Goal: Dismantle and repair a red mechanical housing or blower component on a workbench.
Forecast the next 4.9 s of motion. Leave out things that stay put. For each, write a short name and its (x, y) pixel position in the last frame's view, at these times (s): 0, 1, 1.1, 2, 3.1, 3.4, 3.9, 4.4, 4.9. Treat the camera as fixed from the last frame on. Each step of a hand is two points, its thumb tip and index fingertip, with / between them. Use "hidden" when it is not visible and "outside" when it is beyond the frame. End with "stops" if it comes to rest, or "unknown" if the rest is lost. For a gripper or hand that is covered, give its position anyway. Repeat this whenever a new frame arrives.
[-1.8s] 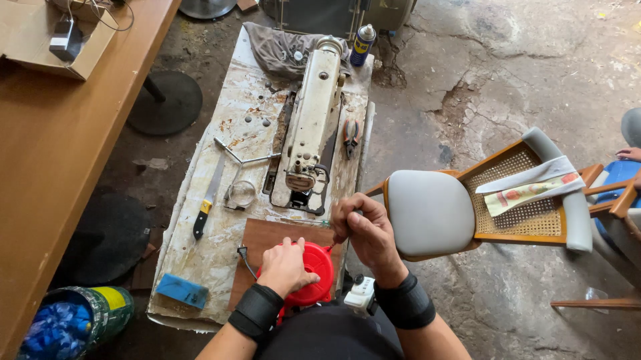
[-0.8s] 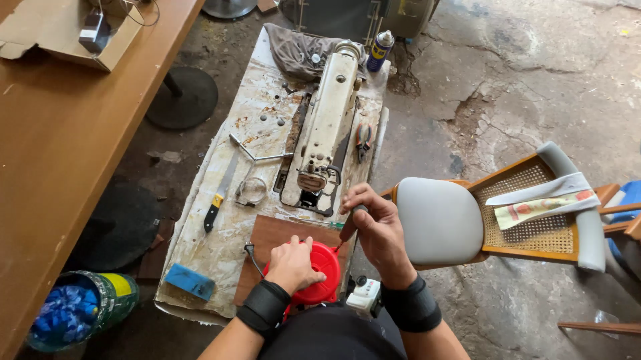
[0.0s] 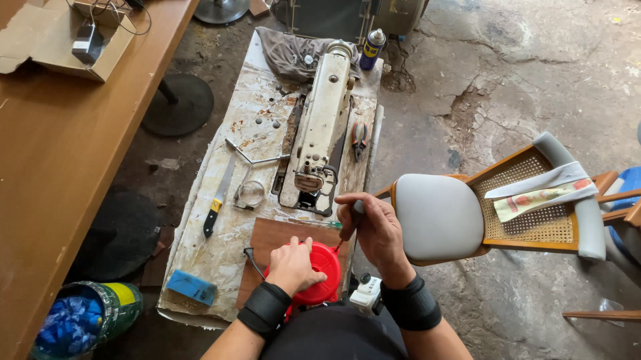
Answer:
dark-handled screwdriver: (350, 223) (354, 224) (357, 226) (358, 224) (378, 226) (386, 220) (394, 195) (387, 196) (389, 200)
left hand: (324, 278)/(306, 239) (324, 278)/(308, 238) (323, 278)/(307, 239) (324, 277)/(307, 240) (334, 255)/(335, 255) (327, 259)/(327, 259) (320, 259)/(315, 256) (328, 266)/(328, 259) (328, 261)/(327, 254)
right hand: (370, 200)/(341, 200) (372, 200)/(345, 219) (394, 219)/(352, 213) (401, 207)/(356, 214) (410, 192)/(387, 210) (415, 181)/(397, 203) (430, 154)/(414, 179) (426, 153)/(409, 177) (430, 160)/(411, 183)

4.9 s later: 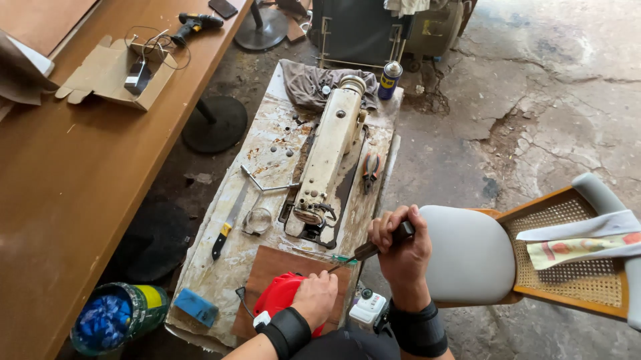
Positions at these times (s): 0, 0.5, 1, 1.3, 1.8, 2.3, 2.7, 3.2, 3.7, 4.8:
red blower body with white impeller: hidden (287, 323) (287, 323) (287, 323) (287, 323) (287, 323) (287, 323) (287, 323) (287, 323) (300, 325)
dark-handled screwdriver: (371, 247) (374, 260) (378, 275) (377, 279) (378, 284) (395, 276) (377, 281) (369, 287) (364, 289) (344, 302)
left hand: (327, 292)/(327, 285) (326, 291)/(328, 283) (324, 291)/(325, 284) (327, 284)/(327, 282) (327, 276)/(325, 276) (202, 291)/(198, 295) (212, 310)/(212, 310) (212, 309)/(211, 311) (213, 311)/(211, 314) (303, 334)/(329, 287)
right hand: (416, 208)/(395, 231) (429, 224)/(405, 245) (438, 243)/(410, 264) (436, 248)/(408, 268) (442, 253)/(412, 273) (455, 241)/(428, 268) (427, 241)/(406, 270) (418, 249)/(395, 277) (411, 250)/(390, 277) (390, 263)/(367, 285)

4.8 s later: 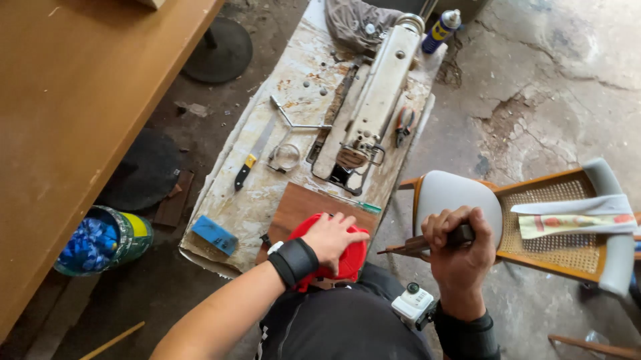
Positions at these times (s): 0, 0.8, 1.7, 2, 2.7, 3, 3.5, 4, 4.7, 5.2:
red blower cover: (330, 248) (340, 225) (347, 232) (348, 217) (240, 209) (241, 208) (250, 201) (242, 179) stops
red blower body with white impeller: (330, 265) (341, 245) (336, 235) stops
dark-handled screwdriver: (423, 243) (418, 242) (454, 250) (465, 248) (440, 240) (435, 237) (412, 209) (417, 208) (428, 184) (404, 180)
left hand: (336, 273)/(367, 233) (347, 229)/(342, 190) (334, 265)/(371, 215) (331, 253)/(353, 188) (265, 226)/(229, 182) (269, 227)/(234, 184) (271, 224)/(249, 175) (265, 208)/(253, 172) (248, 235)/(231, 215) (250, 283)/(229, 269)
right hand: (482, 212)/(452, 230) (473, 211)/(442, 231) (516, 231)/(478, 245) (540, 241)/(498, 249) (505, 217)/(472, 234) (502, 213)/(470, 232) (467, 178)/(438, 200) (469, 179)/(443, 199) (461, 158)/(457, 172) (449, 168)/(430, 168)

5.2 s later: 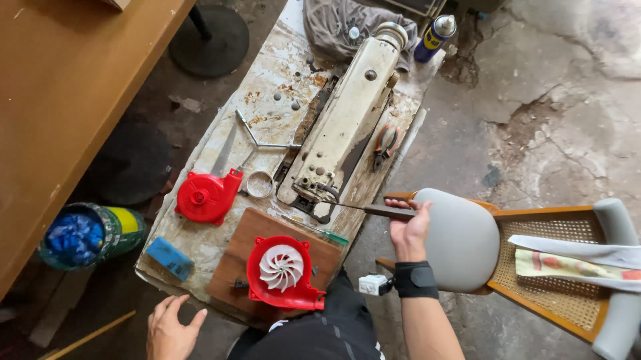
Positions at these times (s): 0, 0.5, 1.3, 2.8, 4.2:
dark-handled screwdriver: (383, 211) (346, 210) (344, 206) (337, 203) (337, 203)
orange-handled pliers: (385, 146) (385, 146) (385, 146) (384, 139) (261, 289)
left hand: (203, 313)/(185, 296) (206, 333)/(183, 320) (187, 335)/(161, 322) (199, 332)/(175, 318) (269, 262)/(280, 246)
right hand: (434, 203)/(412, 201) (368, 207)/(366, 214) (354, 214)/(363, 203) (370, 144)/(391, 133) (277, 295)/(277, 288)

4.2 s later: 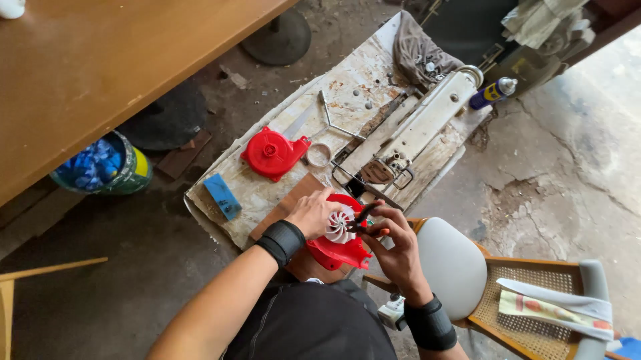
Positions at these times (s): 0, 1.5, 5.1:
orange-handled pliers: (367, 222) (367, 209) hidden
blue and yellow spray can: (492, 94) (492, 94) (458, 220)
left hand: (329, 222)/(342, 210) (315, 239)/(320, 208) unknown
right hand: (363, 239)/(369, 230) (362, 236)/(370, 231) (428, 220)/(455, 204)

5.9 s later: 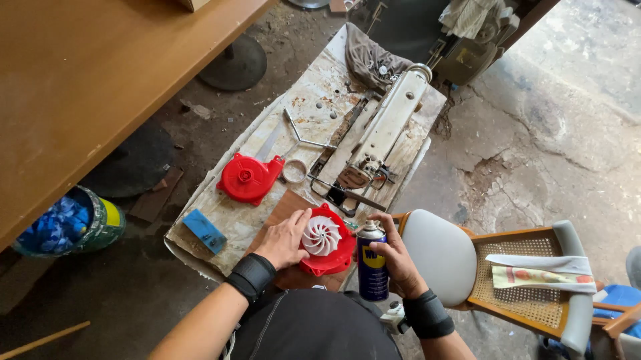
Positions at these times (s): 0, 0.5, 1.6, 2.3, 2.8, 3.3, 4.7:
blue and yellow spray can: (373, 262) (345, 244) (338, 240) (340, 240) (341, 238) (366, 228) (421, 150)
left hand: (306, 253)/(307, 208) (305, 266)/(309, 207) (308, 265)/(309, 205) (308, 264)/(310, 204) (308, 264)/(310, 204) (305, 267)/(309, 207) (317, 241)/(314, 228)
right hand: (369, 249)/(368, 217) (339, 257)/(337, 225) (330, 255)/(327, 228) (335, 253)/(331, 226) (335, 253)/(331, 228) (357, 241)/(361, 206) (411, 153)/(439, 136)

